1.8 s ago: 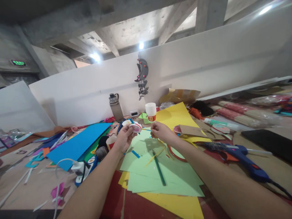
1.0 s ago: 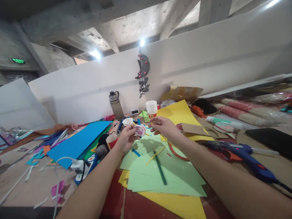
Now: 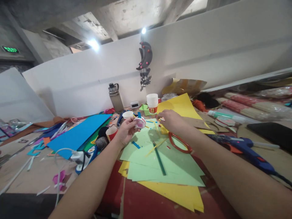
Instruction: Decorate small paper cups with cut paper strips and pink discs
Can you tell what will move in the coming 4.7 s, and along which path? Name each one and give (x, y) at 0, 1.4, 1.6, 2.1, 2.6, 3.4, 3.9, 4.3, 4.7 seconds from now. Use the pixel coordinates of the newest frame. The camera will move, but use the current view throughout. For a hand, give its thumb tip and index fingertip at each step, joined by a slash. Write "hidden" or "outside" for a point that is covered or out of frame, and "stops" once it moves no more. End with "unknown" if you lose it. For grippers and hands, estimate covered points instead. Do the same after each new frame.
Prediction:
long thin yellow paper strip: (156, 125) (150, 113) (150, 113) (154, 102) (148, 112) (146, 115) (148, 118) stops
left hand: (138, 121)/(138, 120) (141, 124)/(136, 120) (142, 125)/(136, 122) (143, 127)/(141, 124) (141, 127)/(141, 125) (138, 127)/(140, 124) (140, 129)/(142, 126) stops
right hand: (160, 123)/(157, 121) (157, 112)/(151, 114) (157, 111)/(151, 113) (162, 110)/(157, 106) (156, 112)/(151, 113) (156, 118)/(149, 116) (158, 119)/(150, 114) (157, 121)/(149, 115) (157, 121)/(149, 116)

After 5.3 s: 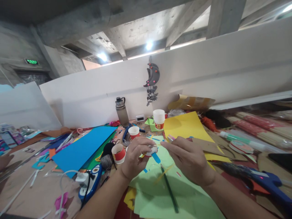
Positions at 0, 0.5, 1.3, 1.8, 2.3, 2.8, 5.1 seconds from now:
pink and white disc with blue paper tabs: (152, 150) (151, 149) (151, 148) (148, 148) (135, 138) (143, 143) (138, 138)
long thin yellow paper strip: (159, 144) (158, 143) (158, 142) (157, 141) (153, 135) (156, 137) (153, 137)
large scissors with red and yellow handles: (190, 170) (190, 170) (190, 170) (190, 170) (190, 170) (190, 170) (196, 153)
left hand: (152, 153)/(153, 152) (150, 152)/(152, 151) (150, 151)/(151, 150) (149, 150)/(149, 148) (139, 136)/(134, 131) (148, 142)/(144, 138) (141, 137)/(138, 134)
right hand: (169, 148)/(161, 144) (169, 146)/(160, 143) (168, 144)/(160, 143) (165, 145)/(160, 142) (170, 133)/(168, 135) (165, 140)/(163, 139) (189, 160)/(186, 146)

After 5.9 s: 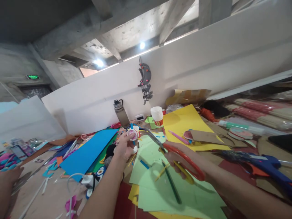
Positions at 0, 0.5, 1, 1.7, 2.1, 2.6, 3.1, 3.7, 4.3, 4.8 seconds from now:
right hand: (164, 155)/(168, 154) (161, 155)/(165, 155) (163, 157)/(163, 154) (162, 157)/(164, 154) (161, 152)/(164, 154) (160, 151)/(163, 154) (160, 154)/(161, 155) (159, 153)/(164, 155) (158, 153)/(163, 156) (160, 148)/(163, 148)

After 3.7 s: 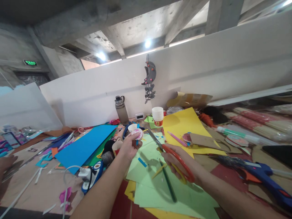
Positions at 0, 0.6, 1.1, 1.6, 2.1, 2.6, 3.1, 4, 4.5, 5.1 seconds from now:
pink and white disc with blue paper tabs: (138, 134) (138, 134) (138, 134) (139, 137) (140, 132) (148, 136) (162, 133) (158, 138) (145, 130) (150, 133)
large scissors with red and yellow handles: (166, 151) (166, 151) (168, 146) (168, 147) (171, 149) (174, 162) stops
left hand: (140, 133)/(137, 131) (139, 133)/(136, 131) (140, 133)/(138, 130) (142, 135)/(140, 132) (138, 133)/(136, 131) (146, 138)/(147, 134) (145, 135)/(149, 135) (154, 141)/(155, 141) (142, 134)/(142, 135) (146, 137)/(147, 136)
right hand: (159, 152)/(163, 155) (158, 152)/(163, 155) (161, 148)/(162, 147) (163, 144)/(164, 141) (173, 152)/(173, 145) (152, 136)/(150, 136) (166, 132)/(166, 134) (162, 138)/(161, 139) (158, 157)/(159, 157) (154, 150)/(155, 135)

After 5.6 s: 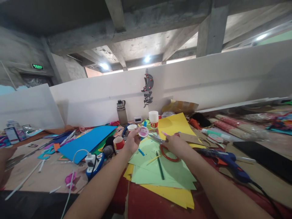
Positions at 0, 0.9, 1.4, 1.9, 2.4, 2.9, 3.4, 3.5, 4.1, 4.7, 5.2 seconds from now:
pink and white disc with blue paper tabs: (143, 131) (139, 126) (138, 125) (138, 125) (138, 125) (138, 124) (137, 126) (139, 127) (148, 132) (156, 131) (155, 133)
large scissors with red and yellow handles: (164, 145) (160, 132) (157, 135) (157, 136) (157, 137) (157, 137) (159, 137) (161, 142) (161, 146) stops
left hand: (140, 128)/(140, 128) (135, 124)/(137, 124) (133, 124)/(136, 122) (132, 123)/(137, 121) (133, 123)/(136, 124) (132, 123)/(137, 121) (134, 124)/(135, 124) (136, 126)/(136, 126) (145, 131)/(145, 133) (142, 129)/(145, 135) (145, 132)/(149, 135)
right hand: (162, 142)/(164, 142) (159, 139)/(157, 132) (154, 139)/(157, 142) (152, 139)/(157, 144) (152, 140)/(157, 143) (153, 140)/(157, 144) (158, 140)/(159, 143) (160, 143)/(161, 142) (155, 131)/(152, 133) (159, 131)/(159, 134) (159, 133)/(159, 134)

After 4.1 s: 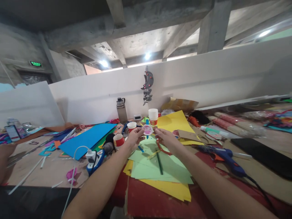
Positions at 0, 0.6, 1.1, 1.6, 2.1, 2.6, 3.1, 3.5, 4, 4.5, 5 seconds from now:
pink and white disc with blue paper tabs: (147, 130) (155, 129) (155, 131) (152, 132) (144, 127) (141, 127) (137, 124) stops
large scissors with red and yellow handles: (161, 144) (161, 144) (161, 144) (161, 144) (160, 140) (162, 135) (163, 131) (162, 136) stops
left hand: (145, 129)/(144, 130) (141, 126)/(145, 132) (144, 129)/(149, 132) (150, 134)/(151, 132) (140, 127)/(141, 128) (138, 126)/(137, 126) (133, 123)/(137, 121) stops
right hand: (154, 129)/(151, 130) (158, 128)/(158, 131) (158, 130)/(158, 132) (155, 132)/(155, 134) (163, 147)/(163, 143) (162, 141)/(162, 131) (159, 132)/(161, 137) (156, 138)/(160, 144) (156, 138)/(163, 145) unknown

